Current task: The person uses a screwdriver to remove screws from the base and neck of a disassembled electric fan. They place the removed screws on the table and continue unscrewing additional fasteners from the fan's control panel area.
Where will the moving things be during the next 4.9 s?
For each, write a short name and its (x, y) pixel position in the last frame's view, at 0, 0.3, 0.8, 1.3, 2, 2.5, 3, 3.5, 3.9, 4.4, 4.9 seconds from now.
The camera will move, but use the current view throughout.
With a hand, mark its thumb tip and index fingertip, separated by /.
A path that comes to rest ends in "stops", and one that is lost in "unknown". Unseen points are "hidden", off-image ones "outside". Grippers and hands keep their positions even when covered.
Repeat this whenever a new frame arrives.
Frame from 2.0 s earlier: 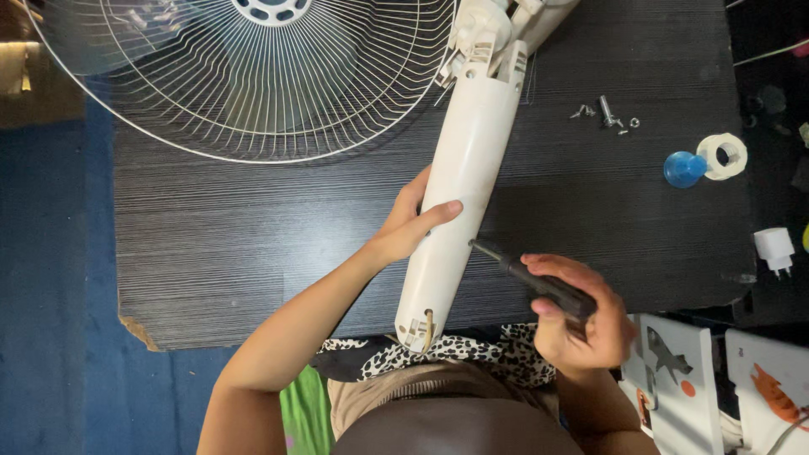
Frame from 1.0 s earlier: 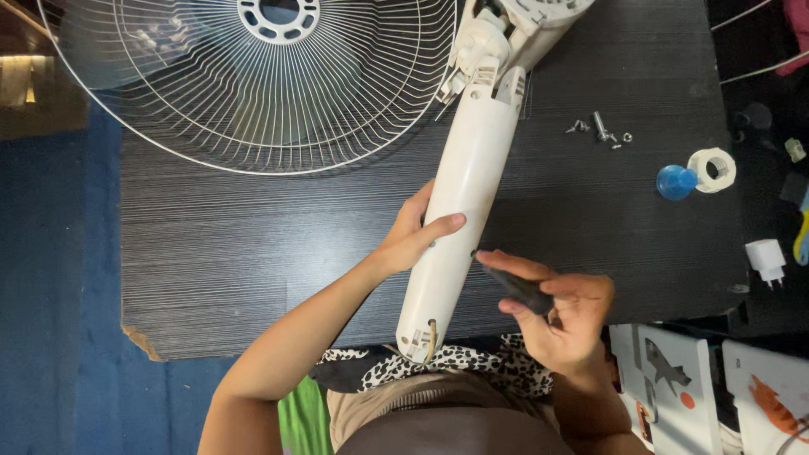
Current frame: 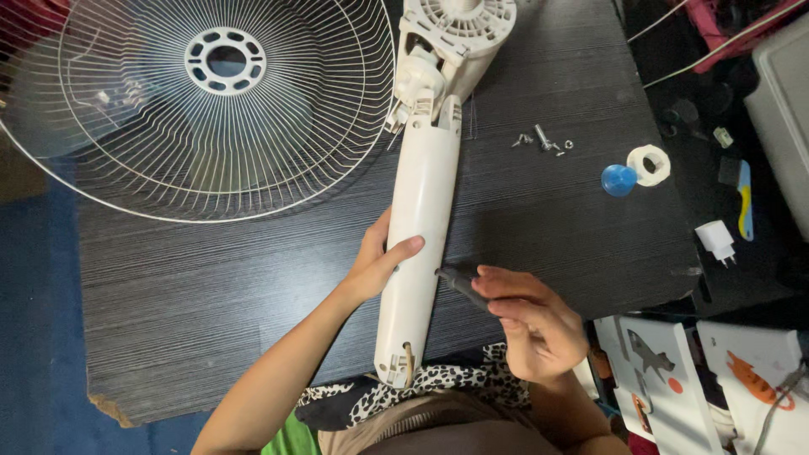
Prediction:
black-handled screwdriver: (478, 294) (477, 299) (480, 301) (478, 303) (492, 307) (483, 292) (488, 294) (505, 296) (472, 291) (425, 289) (448, 291)
right hand: (501, 313)/(494, 306) (496, 326)/(502, 314) (497, 330)/(512, 318) (503, 328)/(506, 321) (485, 332)/(503, 316) (510, 317)/(508, 308) (487, 312)/(503, 303) (536, 317)/(541, 303) (498, 309)/(501, 298) (425, 312)/(435, 296) (417, 317)/(438, 304)

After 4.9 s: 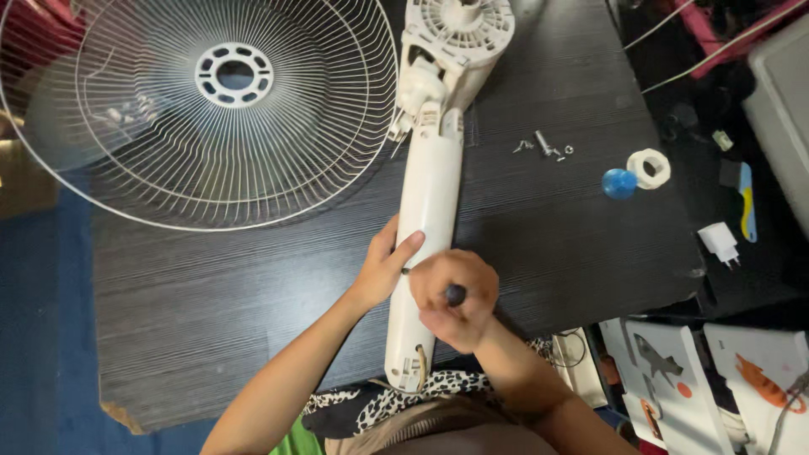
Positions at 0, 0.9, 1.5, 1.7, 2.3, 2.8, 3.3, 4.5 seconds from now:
black-handled screwdriver: (445, 291) (432, 287) (428, 294) (438, 295) (441, 299) (435, 301) (436, 304) (450, 316)
right hand: (414, 317)/(435, 304) (408, 305)/(448, 280) (456, 311)/(434, 306) (432, 334)/(432, 302) (447, 330)/(437, 319) (455, 323)/(451, 316) (446, 350)/(448, 330) (431, 338)/(448, 329)

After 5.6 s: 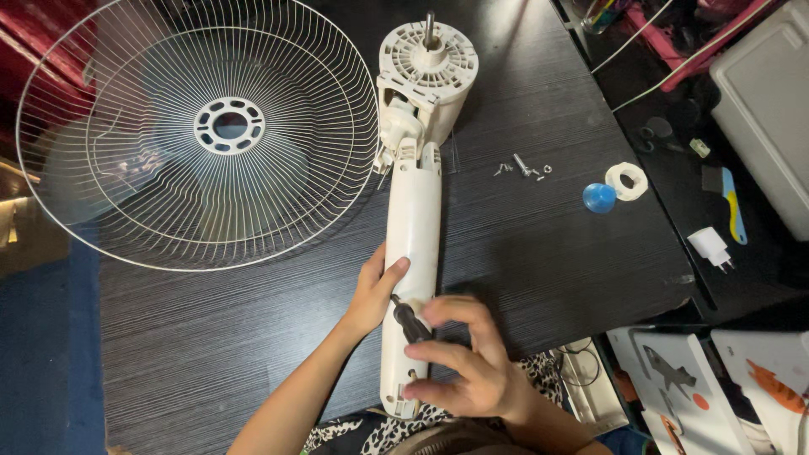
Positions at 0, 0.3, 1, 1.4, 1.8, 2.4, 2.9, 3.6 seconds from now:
black-handled screwdriver: (415, 327) (418, 321) (438, 304) (503, 248) (483, 239) (479, 300) stops
white fan column with blue control panel: (411, 279) (410, 280) (412, 272) (412, 274) (407, 280) (420, 290) (416, 288) (374, 291)
left hand: (404, 261)/(411, 239) (404, 260)/(411, 240) (406, 265)/(408, 243) (405, 266)/(408, 243) (405, 264)/(415, 256) (452, 369)/(402, 294) (442, 388)/(417, 311) (369, 386)/(335, 316)
right hand: (414, 377)/(420, 347) (436, 345)/(432, 337) (493, 319)/(501, 305) (515, 247)/(532, 241) (488, 263)/(501, 244) (428, 271)/(395, 275) (412, 266)/(382, 274) (406, 276)/(386, 266)

